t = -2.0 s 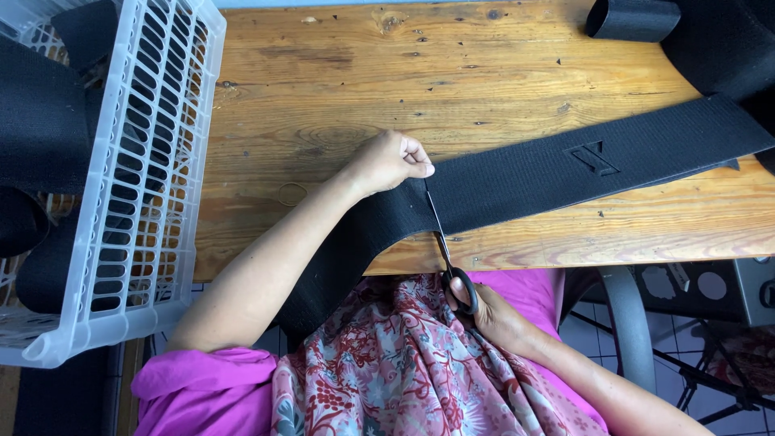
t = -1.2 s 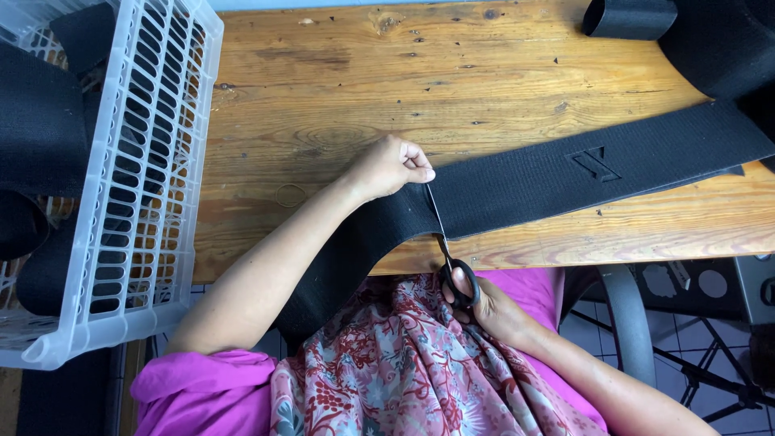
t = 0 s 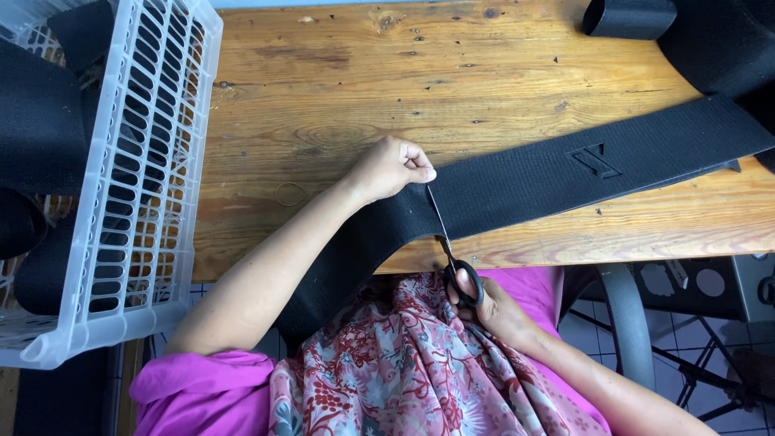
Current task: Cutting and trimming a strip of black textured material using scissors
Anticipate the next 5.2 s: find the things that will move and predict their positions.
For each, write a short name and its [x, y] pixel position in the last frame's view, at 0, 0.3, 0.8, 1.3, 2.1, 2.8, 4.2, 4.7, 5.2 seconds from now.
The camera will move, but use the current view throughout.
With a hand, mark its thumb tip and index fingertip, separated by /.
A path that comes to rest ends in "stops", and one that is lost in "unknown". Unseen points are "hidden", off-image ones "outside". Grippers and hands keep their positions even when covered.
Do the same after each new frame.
left hand: [432, 177]/[435, 175] [436, 181]/[438, 177] [438, 181]/[439, 181] [439, 180]/[439, 181] [441, 182]/[442, 183] [422, 191]/[423, 196] [430, 202]/[429, 205] stops

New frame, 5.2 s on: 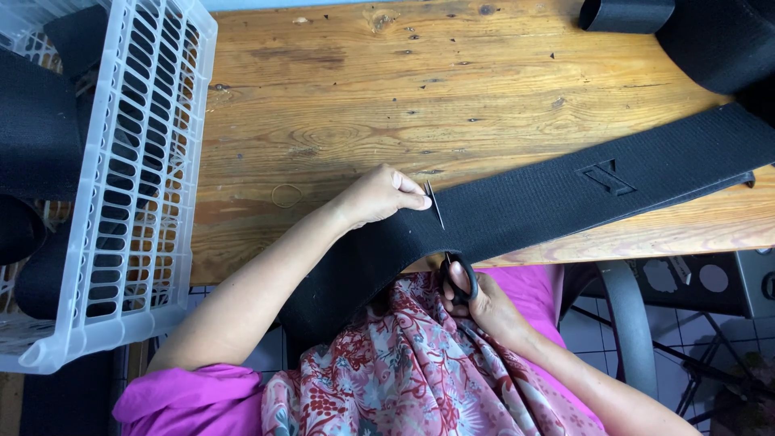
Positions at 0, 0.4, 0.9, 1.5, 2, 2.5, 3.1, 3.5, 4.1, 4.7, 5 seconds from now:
black-handled scissors: [451, 260] [446, 261] [602, 193] [582, 110] [564, 94] [557, 106] [463, 57] [451, 57] [515, 38] stops
layered black strip with logo cutout: [605, 180] [605, 180] [605, 180] [605, 180] [605, 180] [607, 183] [523, 99] [495, 116] [500, 133] [481, 95] [463, 107]
curled plain black strip: [351, 264] [346, 264] [334, 189] outside [329, 51] [345, 22] stops
left hand: [426, 206]/[429, 205] [419, 204]/[421, 202] [349, 58]/[362, 46] outside [342, 116]/[381, 79] [455, 231]/[431, 191] [396, 78]/[377, 34] [369, 69]/[361, 48] [364, 73]/[357, 61] [305, 32]/[300, 19] [281, 45]/[271, 28]
right hand: [449, 261]/[445, 301] [440, 277]/[447, 309] [569, 243]/[538, 228] [567, 154]/[543, 146] [583, 120]/[599, 99] [567, 138]/[575, 127] [471, 83]/[476, 61] [464, 86]/[469, 67] [540, 50]/[551, 31] [495, 152]/[510, 77] [517, 133]/[540, 98]

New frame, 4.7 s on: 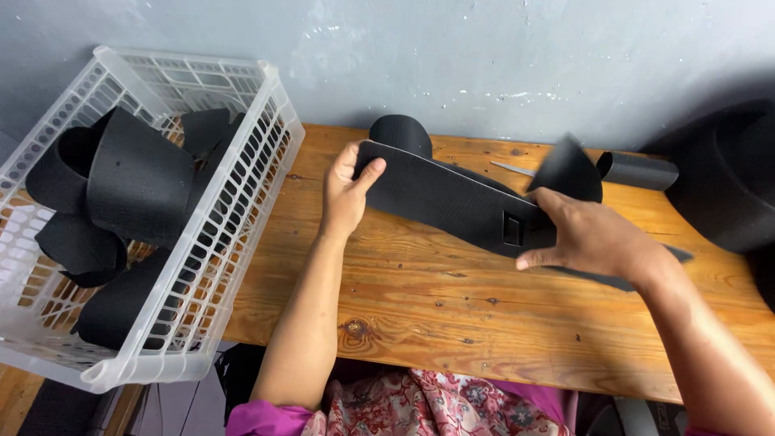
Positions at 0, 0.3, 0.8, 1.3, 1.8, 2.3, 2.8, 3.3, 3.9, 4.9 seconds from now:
layered black strip with logo cutout: [509, 226] [492, 232] [463, 241] [448, 241] [449, 241] [450, 249] [438, 266] [432, 267] [433, 278] [426, 310]
left hand: [381, 159]/[379, 149] [361, 164]/[357, 151] [330, 216]/[320, 205] [310, 211]/[299, 202] [306, 217]/[300, 205] [319, 241]/[307, 226] [462, 239]/[453, 216] [453, 246]/[438, 234] [454, 255]/[431, 245] [507, 217]/[471, 232]
right hand: [518, 269]/[534, 211] [538, 256]/[560, 231] [554, 257]/[563, 234] [592, 251]/[602, 236] [602, 241]/[604, 227] [607, 228]/[604, 220] [578, 217]/[568, 203] [563, 218]/[559, 217] [569, 219]/[562, 217] [510, 211]/[505, 194]

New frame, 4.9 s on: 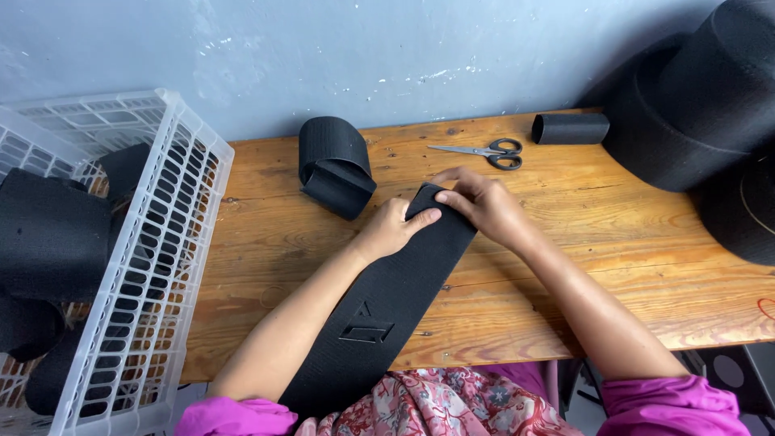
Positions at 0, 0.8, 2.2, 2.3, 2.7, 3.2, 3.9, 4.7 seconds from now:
layered black strip with logo cutout: [371, 315] [388, 288] [397, 286] [396, 287] [396, 290] [397, 292] stops
left hand: [441, 203]/[409, 225] [435, 171]/[410, 195] [430, 178]/[422, 196] [432, 176]/[420, 195] [431, 183]/[426, 197] [418, 162]/[428, 186] [429, 181]/[428, 195] [431, 186]/[430, 186]
right hand: [443, 195]/[435, 179] [459, 174]/[459, 169] [464, 176]/[463, 176] [465, 176]/[464, 177] [469, 174]/[469, 174] stops

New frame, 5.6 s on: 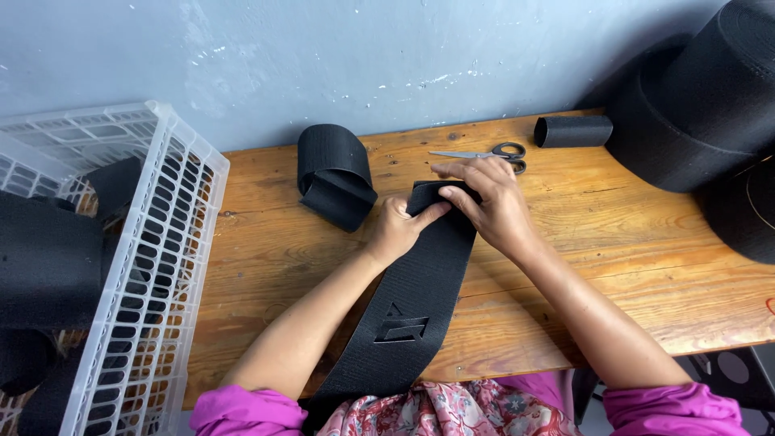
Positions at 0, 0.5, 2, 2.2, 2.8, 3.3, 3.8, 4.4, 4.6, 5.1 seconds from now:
layered black strip with logo cutout: [404, 312] [404, 312] [411, 315] [405, 311] [399, 302] stops
left hand: [439, 209]/[438, 207] [438, 210]/[439, 207] [440, 211]/[439, 207] [438, 198]/[433, 203] [433, 189]/[428, 185] [432, 189]/[427, 184] [432, 186]/[429, 182] [436, 179]/[436, 174] [437, 177]/[438, 173] [435, 181]/[431, 179]
right hand: [440, 188]/[437, 168] [427, 185]/[429, 181] [430, 180]/[431, 178] [436, 179]/[448, 156] [450, 176]/[460, 188] stops

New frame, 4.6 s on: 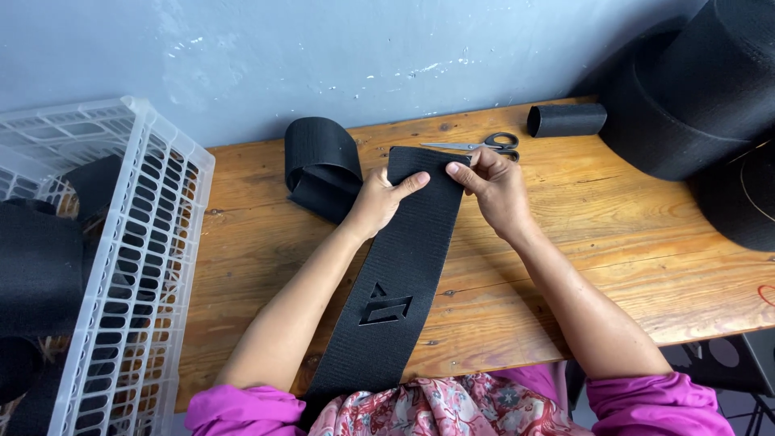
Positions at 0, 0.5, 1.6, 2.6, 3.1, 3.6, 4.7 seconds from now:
layered black strip with logo cutout: [389, 293] [390, 296] [394, 301] [412, 296] [411, 300] [410, 310] [386, 298]
left hand: [431, 172]/[432, 168] [429, 176]/[425, 174] [447, 181]/[440, 188] [433, 180]/[432, 166] [440, 187]/[443, 172] [451, 180]/[441, 205] [433, 180]/[429, 169]
right hand: [450, 165]/[459, 173] [449, 166]/[458, 177] [449, 169]/[448, 161] [472, 157]/[473, 158] [466, 158]/[469, 153] [455, 164]/[456, 160] [456, 169]/[455, 153]

